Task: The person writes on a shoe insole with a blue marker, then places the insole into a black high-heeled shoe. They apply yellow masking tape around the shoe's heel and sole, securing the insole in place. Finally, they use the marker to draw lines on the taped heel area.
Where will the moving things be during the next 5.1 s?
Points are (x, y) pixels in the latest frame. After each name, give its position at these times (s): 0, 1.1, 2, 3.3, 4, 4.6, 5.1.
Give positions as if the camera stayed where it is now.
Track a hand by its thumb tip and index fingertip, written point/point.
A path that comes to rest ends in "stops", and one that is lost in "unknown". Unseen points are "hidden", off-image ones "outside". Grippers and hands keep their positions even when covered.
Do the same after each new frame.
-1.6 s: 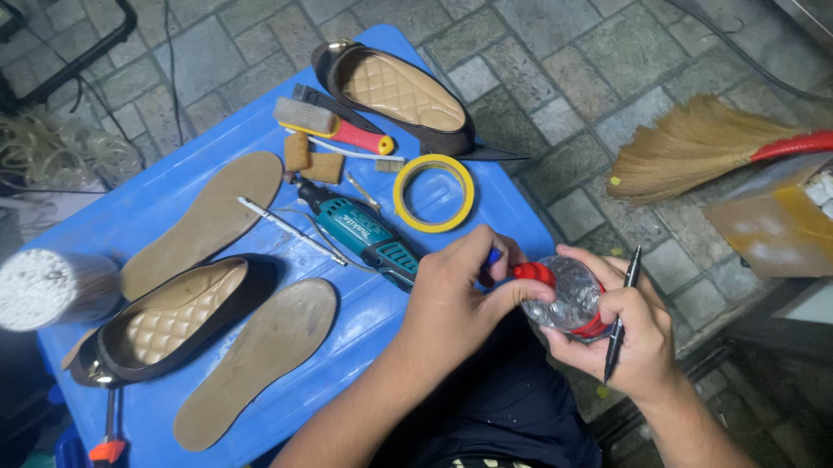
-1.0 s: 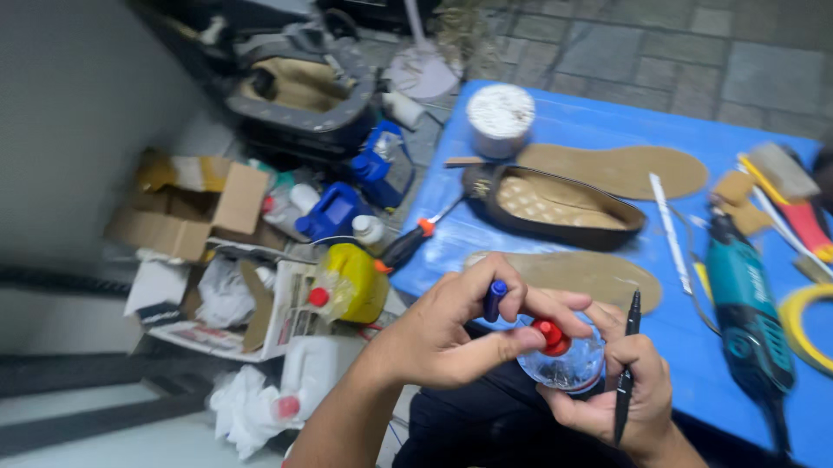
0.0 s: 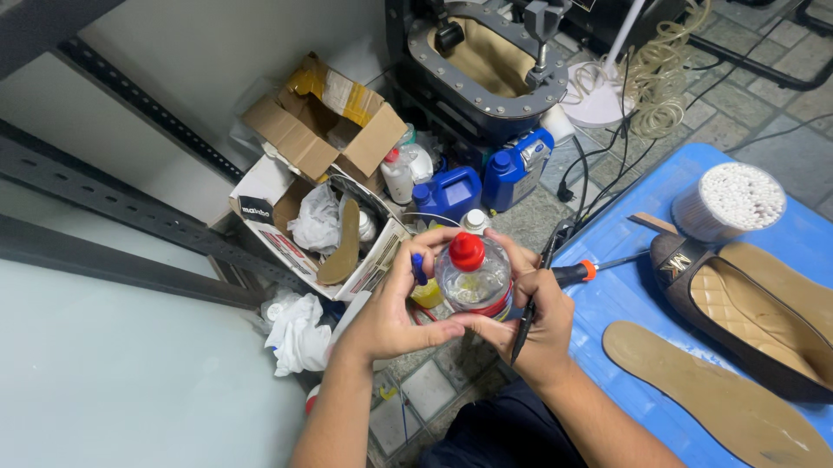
clear plastic bottle with red cap: (474, 278) (184, 60) hidden hidden hidden hidden hidden
black marker pen: (532, 299) (599, 363) (788, 458) outside outside outside (764, 455)
blue marker cap: (419, 268) (81, 91) hidden outside outside (686, 332) (663, 327)
left hand: (456, 335)/(441, 247) (210, 109)/(94, 77) (224, 85)/(207, 83) outside outside (697, 341)/(670, 344) (679, 333)/(649, 340)
right hand: (458, 320)/(523, 296) (563, 352)/(578, 362) (792, 460)/(779, 437) outside outside outside (737, 426)/(736, 421)

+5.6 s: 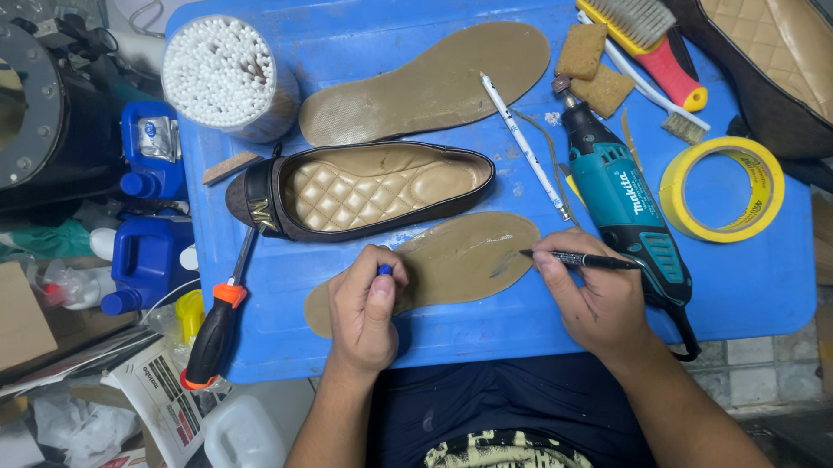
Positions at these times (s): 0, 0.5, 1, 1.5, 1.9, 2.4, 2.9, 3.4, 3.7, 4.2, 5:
black marker pen: (582, 260) (690, 299) outside outside outside outside outside outside outside (585, 256) (586, 250)
blue marker cap: (384, 270) (380, 264) (513, 295) (546, 288) (547, 293) (546, 295) (545, 297) (547, 294) (476, 304) (427, 292) (423, 297)
left hand: (387, 279)/(401, 279) (381, 273)/(393, 275) (520, 294)/(516, 301) (558, 291)/(553, 305) (558, 293)/(553, 306) (560, 297)/(552, 308) (560, 297)/(551, 309) (560, 298)/(551, 308) (482, 311)/(485, 304) (438, 302)/(437, 300) (424, 304)/(435, 304)
right hand: (542, 252)/(542, 247) (643, 318)/(650, 276) outside outside outside outside outside outside outside (547, 257)/(546, 247) (549, 249)/(552, 241)

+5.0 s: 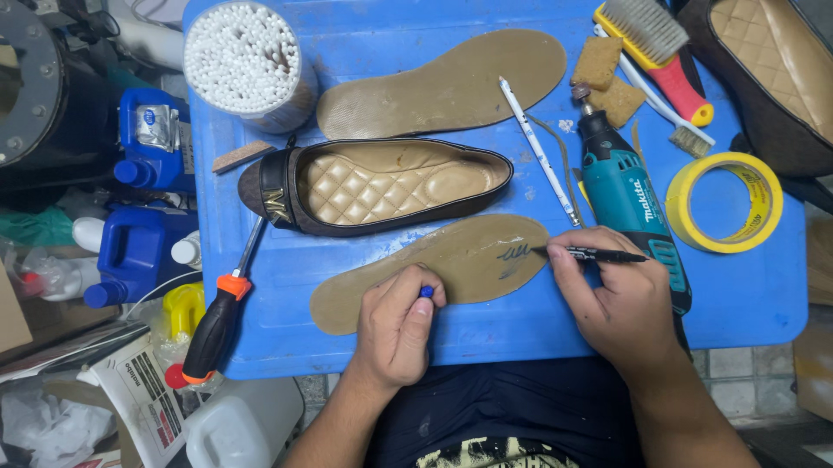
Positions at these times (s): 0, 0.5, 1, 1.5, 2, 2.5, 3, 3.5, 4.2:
black marker pen: (590, 254) (582, 256) (548, 276) (564, 280) (500, 334) (558, 359) (677, 408) outside outside
blue marker cap: (426, 292) (430, 290) (405, 283) (423, 277) (454, 276) (531, 315) (645, 344) outside hidden
left hand: (427, 300)/(436, 301) (434, 298)/(440, 298) (411, 293)/(421, 284) (425, 285)/(431, 260) (445, 282)/(448, 233) (525, 322)/(536, 287) (653, 362)/(669, 303) (484, 250)/(488, 249) (369, 276)/(364, 262)
right hand: (553, 251)/(557, 244) (546, 260)/(547, 250) (514, 281)/(514, 267) (538, 286)/(527, 273) (508, 360)/(525, 361) (575, 376)/(577, 398) (723, 412)/(684, 437) outside outside

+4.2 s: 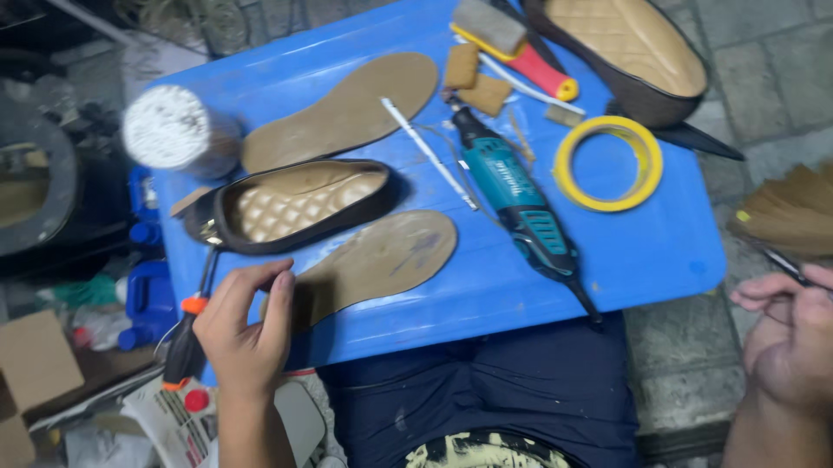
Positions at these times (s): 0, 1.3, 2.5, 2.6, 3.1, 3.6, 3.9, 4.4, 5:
black marker pen: (787, 265) (464, 199) (435, 229) (431, 231) (406, 227) (425, 214) (434, 215) (432, 220) (403, 293)
blue marker cap: hidden (482, 255) (487, 263) (480, 263) (446, 265) (452, 256) (457, 258) (453, 264) (390, 326)
dark brown shoe with gold buckle: (297, 207) (331, 133) (328, 266) (328, 267) (298, 268) (297, 267) (298, 267) (292, 268) (282, 283)
left hand: (286, 273)/(281, 262) (368, 283)/(323, 230) (275, 343)/(255, 316) (269, 345)/(232, 305) (270, 329)/(249, 291) (267, 326)/(247, 295) (267, 326)/(247, 293) (267, 325)/(245, 292) (398, 339)/(391, 305)
right hand: (798, 292)/(789, 278) (418, 191)/(464, 190) (442, 234)/(430, 229) (440, 235)/(428, 228) (403, 239)/(402, 225) (404, 222)/(428, 204) (409, 214)/(437, 204) (412, 221)/(434, 209) (428, 296)/(385, 265)

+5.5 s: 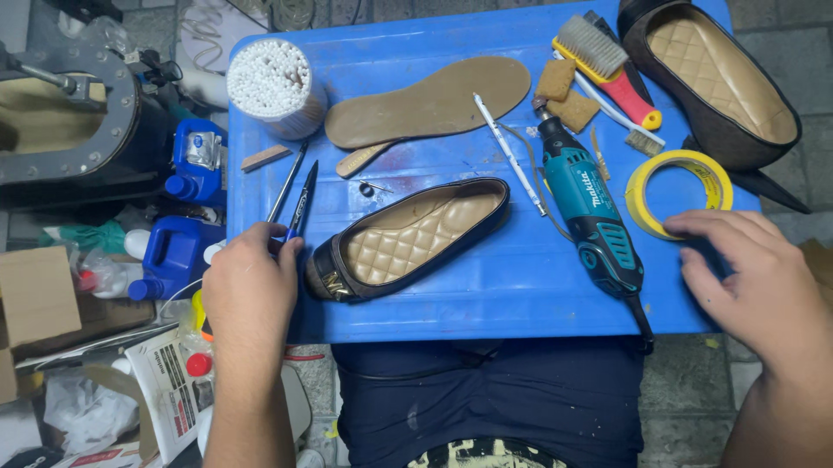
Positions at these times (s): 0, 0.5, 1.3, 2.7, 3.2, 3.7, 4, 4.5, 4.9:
dark brown shoe with gold buckle: (407, 241) (407, 241) (407, 241) (407, 241) (430, 224) (434, 256) (429, 241) (421, 243) (429, 246)
yellow masking tape roll: (679, 195) (696, 229) (494, 324) (506, 288) (503, 282) (499, 291) (508, 295) (498, 293) (491, 285)
left hand: (299, 238)/(280, 232) (354, 239)/(347, 221) (452, 305)/(440, 295) (420, 181)/(418, 174) (451, 216)/(434, 196) (460, 238)/(452, 194) (457, 260)/(408, 178) (458, 244)/(414, 188) (467, 247)/(423, 228)
right hand: (681, 250)/(680, 220) (663, 287)/(693, 258) (476, 367)/(487, 328) (483, 291)/(483, 251) (486, 283)/(485, 243) (490, 293)/(491, 245) (521, 278)/(500, 248) (493, 297)/(489, 275) (491, 300)/(491, 253)

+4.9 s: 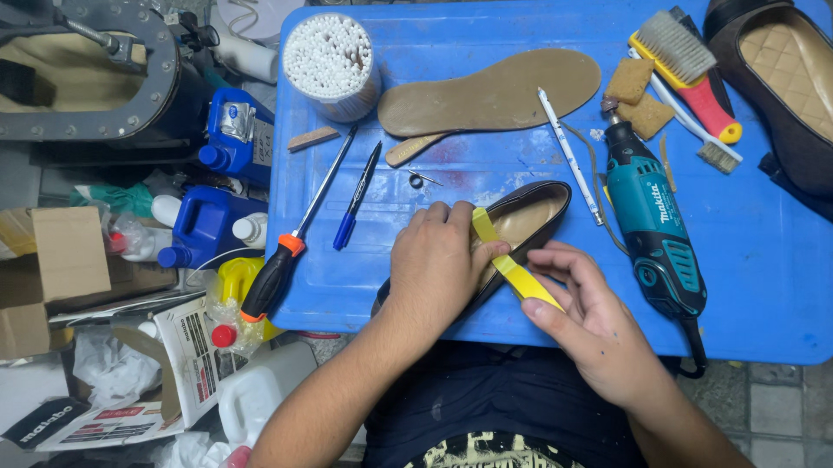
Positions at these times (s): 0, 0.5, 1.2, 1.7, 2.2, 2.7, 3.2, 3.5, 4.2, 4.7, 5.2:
dark brown shoe with gold buckle: (482, 250) (480, 256) (440, 250) (446, 255) (442, 230) (459, 225) (433, 236) (431, 234) (481, 212) (518, 184) (497, 290)
tan shoe sole: hidden (513, 182) (512, 165) (505, 232) (493, 221) (481, 125) (423, 127) (403, 130) (415, 150) (435, 141) hidden
yellow masking tape roll: (531, 291) (540, 308) (547, 286) (531, 260) (518, 220) (471, 145) (471, 145) (471, 145) (439, 207) (470, 298) (469, 223)
left hand: (508, 250)/(463, 226) (491, 246)/(462, 220) (461, 225)/(461, 205) (453, 229)/(464, 211) (450, 205)/(455, 186) (468, 204)/(464, 183) (456, 218)/(457, 192) (463, 217)/(455, 188) (456, 234)/(451, 210) (463, 375)/(457, 332) (442, 246)/(462, 208)
right hand: (531, 308)/(532, 257) (540, 311)/(532, 263) (533, 333)/(528, 283) (510, 287)/(524, 264) (504, 238)/(527, 221) (484, 233)/(508, 177) (490, 232)/(488, 177) (484, 216)/(492, 174) (520, 175)/(511, 145) (522, 157)/(520, 135) (473, 239)/(469, 186)

